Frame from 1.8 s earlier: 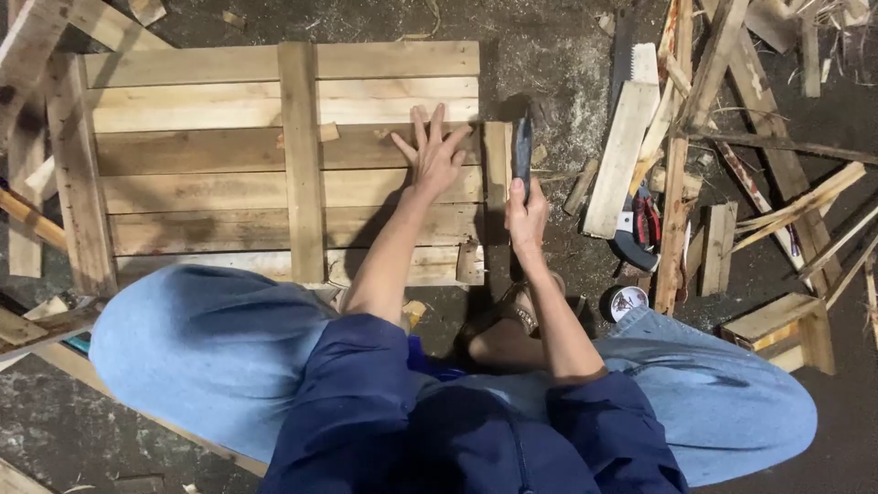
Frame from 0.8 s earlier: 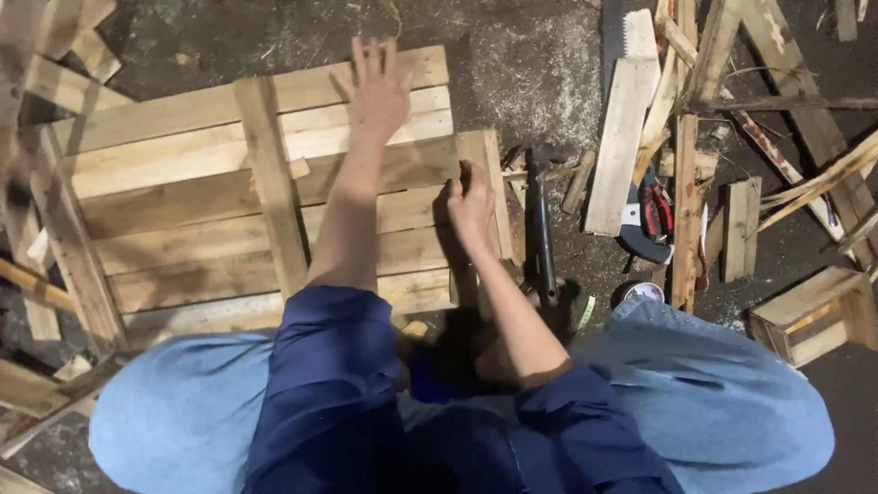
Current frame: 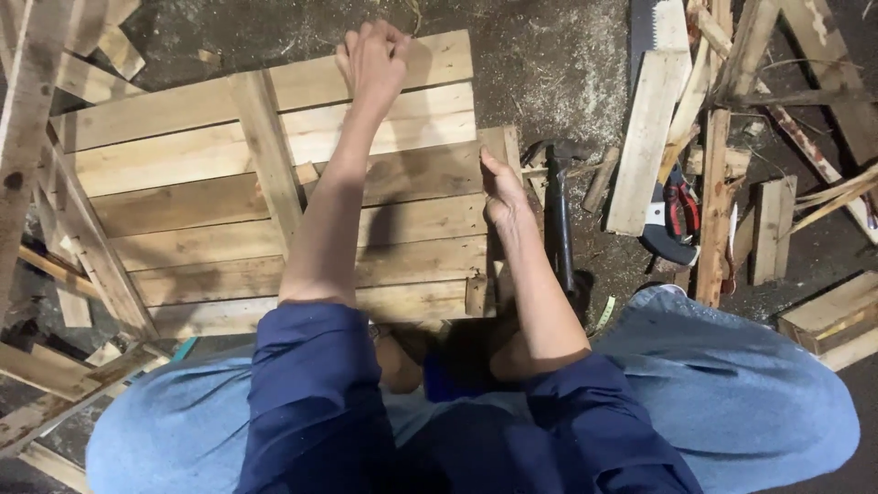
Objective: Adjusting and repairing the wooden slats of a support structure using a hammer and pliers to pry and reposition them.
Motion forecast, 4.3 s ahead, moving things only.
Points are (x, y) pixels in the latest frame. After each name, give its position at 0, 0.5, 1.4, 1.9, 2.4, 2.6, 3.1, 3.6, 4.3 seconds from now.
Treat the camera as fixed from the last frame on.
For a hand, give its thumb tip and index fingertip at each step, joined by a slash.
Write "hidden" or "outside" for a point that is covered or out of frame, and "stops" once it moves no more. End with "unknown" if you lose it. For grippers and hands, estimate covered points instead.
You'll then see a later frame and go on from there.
slatted wooden panel: (279, 192) (269, 216) (251, 232) stops
dark claw hammer: (560, 217) (546, 200) (492, 205) (486, 201) (502, 196) (499, 190) (510, 192) (518, 201) (544, 211)
left hand: (400, 41)/(398, 47) (400, 98)/(397, 64) (433, 186)/(431, 157) (432, 185)/(429, 155) (431, 187)/(429, 157) (431, 185)/(430, 156) (437, 184)/(446, 166) (444, 168)/(444, 165) (445, 164)/(442, 159)
right hand: (484, 154)/(477, 151) (539, 191)/(565, 183) (496, 209)/(496, 227) (483, 207)/(493, 206) (497, 201)/(497, 209) (498, 197)/(500, 210) (510, 194)/(505, 215) (518, 205)/(510, 225) (541, 208)/(537, 220)

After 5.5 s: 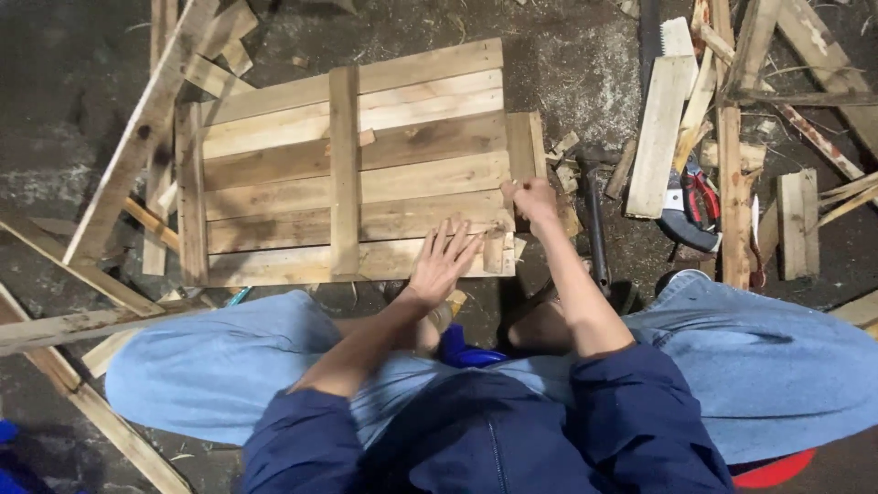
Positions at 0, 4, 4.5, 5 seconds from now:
slatted wooden panel: (346, 173) (378, 82) (403, 99) (419, 118)
right hand: (505, 186)/(514, 195) (522, 215)/(532, 214) (548, 254)/(557, 256) (538, 291)/(544, 288)

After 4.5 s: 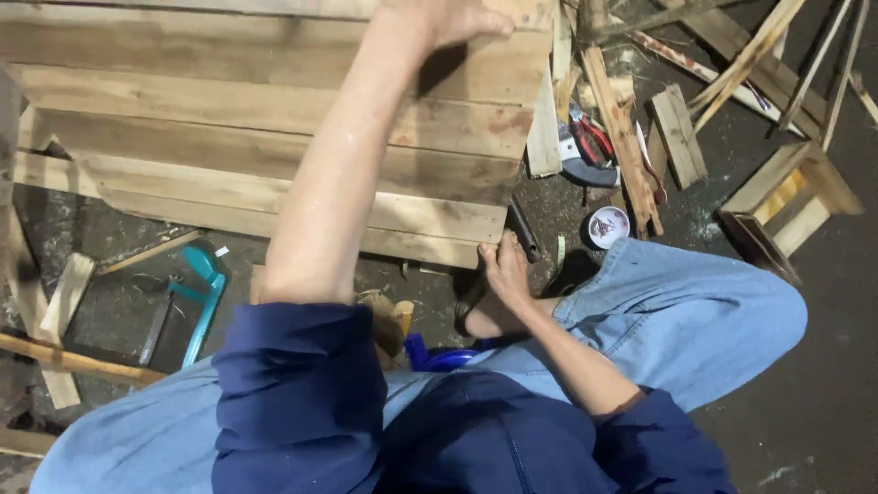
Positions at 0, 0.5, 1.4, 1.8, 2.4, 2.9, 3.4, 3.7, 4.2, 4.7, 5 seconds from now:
slatted wooden panel: (281, 117) (305, 137) (267, 149) (274, 136) stops
black-handled hand saw: (568, 148) (568, 148) (568, 148) (568, 148) (568, 148) (568, 148) (568, 148) (568, 148) (571, 145) (649, 110) (640, 118)
right hand: (483, 245)/(493, 242) (482, 281)/(489, 271) (464, 233)/(470, 222) (462, 227)/(480, 232) (576, 159)/(590, 161) (566, 170)/(575, 172) (653, 205)/(656, 198) (680, 202)/(686, 197) (567, 179)/(587, 148) (672, 151)/(680, 135) (612, 142)/(623, 144)

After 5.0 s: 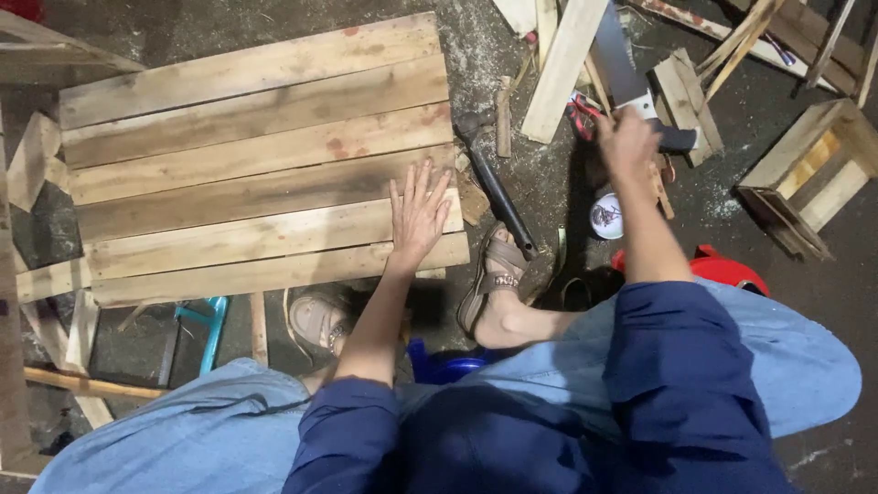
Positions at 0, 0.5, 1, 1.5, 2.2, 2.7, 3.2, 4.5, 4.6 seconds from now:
black-handled hand saw: (628, 91) (625, 73) stops
pink-red handled cutting pliers: hidden hidden hidden (496, 11) (472, 143) (455, 157) (449, 174) (484, 161) (487, 160)
pale wide wooden plank: (565, 62) (565, 62) (561, 14) (544, 52) stops
left hand: (448, 202)/(446, 171) (443, 201)/(439, 172) (438, 196)/(434, 164) (441, 195)/(436, 159) (450, 144)/(433, 126) (427, 141)/(427, 150) (431, 153)/(429, 155) (429, 198)/(412, 171) (429, 199)/(412, 172)
right hand: (600, 120)/(613, 120) (582, 91)/(582, 92) (542, 43)/(543, 29) outside (540, 148)/(536, 149) (474, 195)/(466, 155) (463, 213)/(457, 152) (504, 169)/(488, 131) (498, 163)/(490, 130)

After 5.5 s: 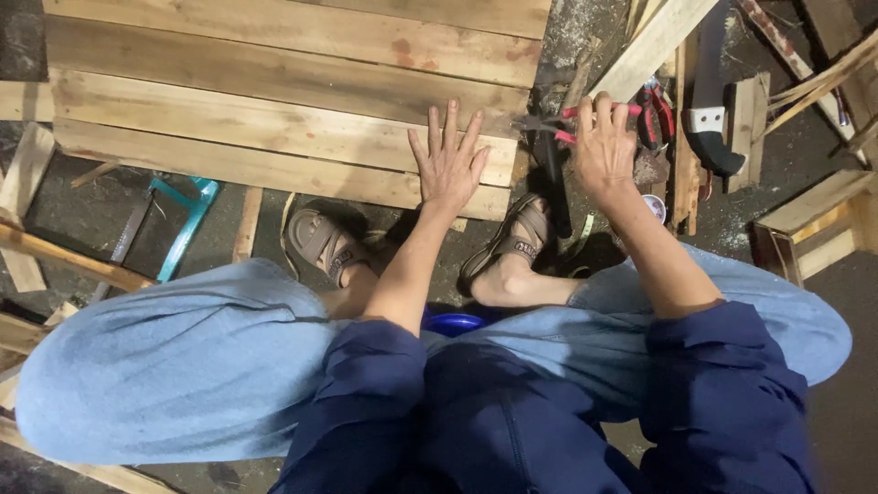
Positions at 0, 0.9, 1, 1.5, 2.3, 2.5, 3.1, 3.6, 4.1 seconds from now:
pink-red handled cutting pliers: (562, 126) (545, 141) (543, 142) (543, 139) (510, 167) (519, 167) (515, 171) (527, 162) (518, 182)
left hand: (486, 152)/(478, 116) (486, 147)/(475, 110) (486, 147)/(475, 110) (489, 143)/(477, 110) (484, 120)/(480, 82) stops
right hand: (586, 130)/(588, 101) (545, 137)/(573, 133) (547, 136)/(571, 137) (556, 163)/(568, 137) (504, 196)/(521, 180) (527, 190)/(537, 175) (512, 190)/(534, 178) (528, 183)/(549, 169) (501, 199)/(511, 191)

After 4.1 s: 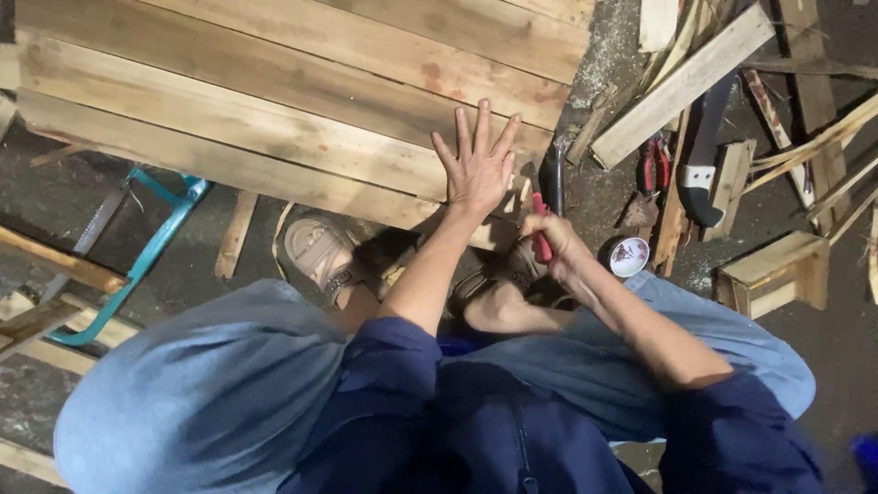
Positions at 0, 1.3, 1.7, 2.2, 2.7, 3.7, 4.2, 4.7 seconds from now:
pink-red handled cutting pliers: (539, 222) (622, 224) (561, 189) (564, 178) (536, 192) (532, 205) (538, 210) (537, 233)
left hand: (512, 156)/(519, 120) (517, 175)/(528, 143) (516, 175)/(526, 144) (512, 177)/(523, 143) (515, 175)/(525, 140) (519, 139)/(518, 97) stops
right hand: (521, 236)/(529, 229) (604, 249)/(606, 235) (571, 213)/(580, 190) (558, 187)/(584, 159) (531, 207)/(554, 204) (531, 230)/(550, 224) (535, 231)/(555, 227) (527, 248)/(531, 241)

